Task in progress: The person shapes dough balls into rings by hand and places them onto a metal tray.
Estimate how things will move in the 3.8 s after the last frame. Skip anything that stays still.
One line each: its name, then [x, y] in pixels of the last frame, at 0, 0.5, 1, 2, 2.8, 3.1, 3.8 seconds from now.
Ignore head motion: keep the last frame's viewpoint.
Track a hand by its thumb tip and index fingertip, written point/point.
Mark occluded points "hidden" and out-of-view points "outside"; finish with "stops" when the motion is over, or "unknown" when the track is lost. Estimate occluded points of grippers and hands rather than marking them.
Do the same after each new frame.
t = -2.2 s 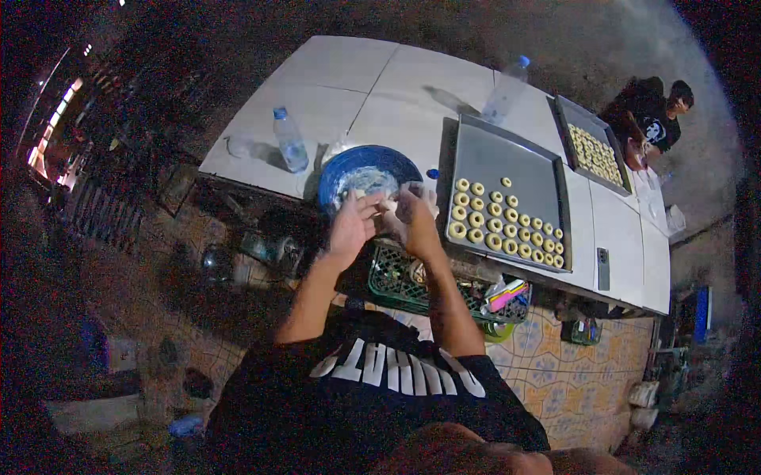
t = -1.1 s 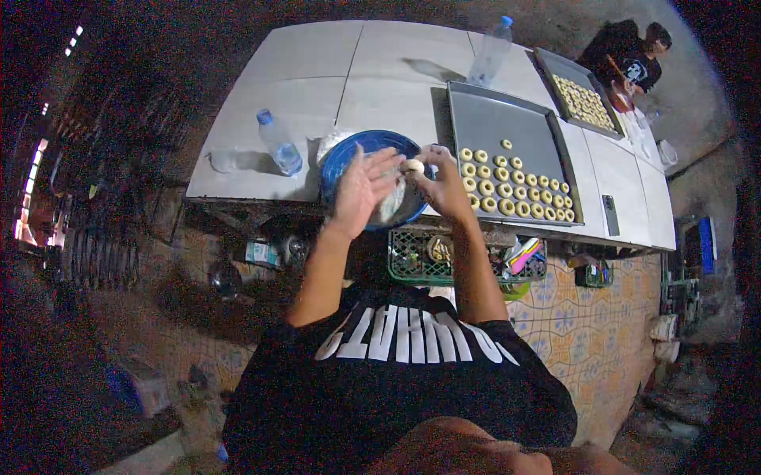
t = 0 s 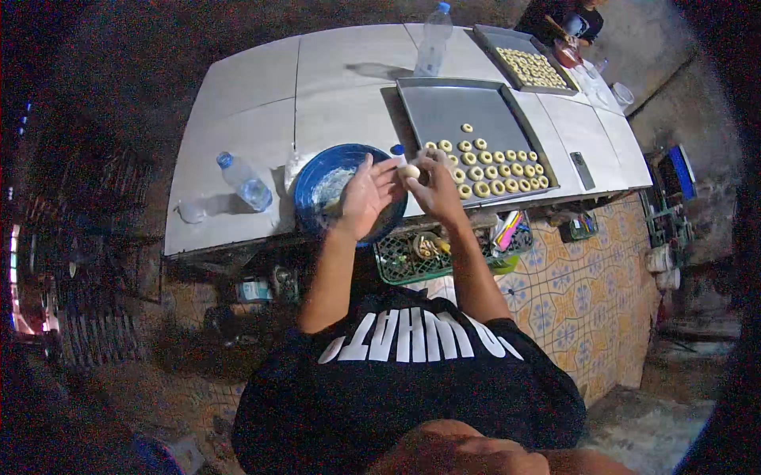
small pale dough piece: [409, 172] [412, 173] [406, 174] [400, 174] [386, 175] [380, 175] [359, 169]
left hand: [368, 155]/[401, 161] [364, 151]/[397, 157] [375, 158]/[410, 170] [373, 177]/[378, 166] [370, 183]/[375, 163] [365, 181]/[370, 162] [339, 153]/[370, 152]
right hand: [407, 179]/[413, 164] [412, 181]/[418, 169] [404, 181]/[411, 171] [402, 179]/[401, 174] [386, 175]/[380, 177] [384, 181]/[375, 185] [363, 184]/[367, 165]

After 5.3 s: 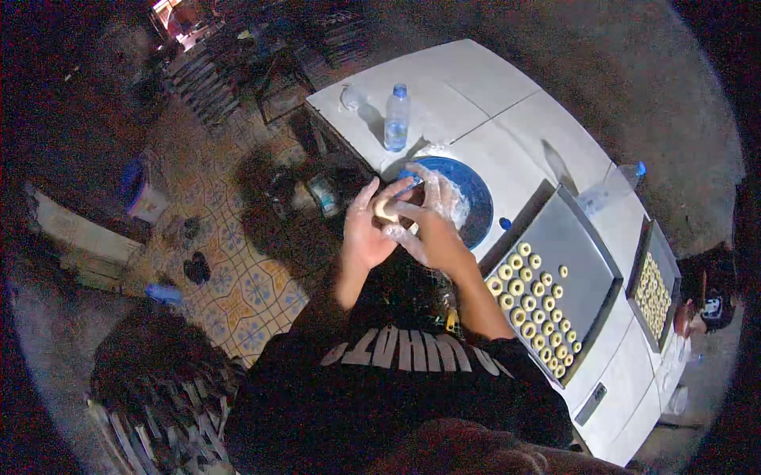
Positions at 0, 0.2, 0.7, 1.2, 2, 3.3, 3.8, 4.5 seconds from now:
small pale dough piece: [385, 209] [391, 202] [410, 211] [409, 217] [437, 182] [524, 303] [535, 327] [566, 303]
left hand: [373, 180]/[411, 180] [383, 178]/[419, 184] [403, 184]/[436, 192] [398, 180]/[426, 193] [435, 155]/[459, 171] [529, 283]/[536, 295] [541, 320]/[546, 321] [533, 309]/[537, 303]
right hand: [386, 236]/[389, 210] [391, 236]/[393, 210] [405, 237]/[414, 215] [404, 236]/[412, 218] [424, 206]/[441, 189] [528, 315]/[532, 305] [536, 331]/[542, 323] [562, 305]/[570, 301]

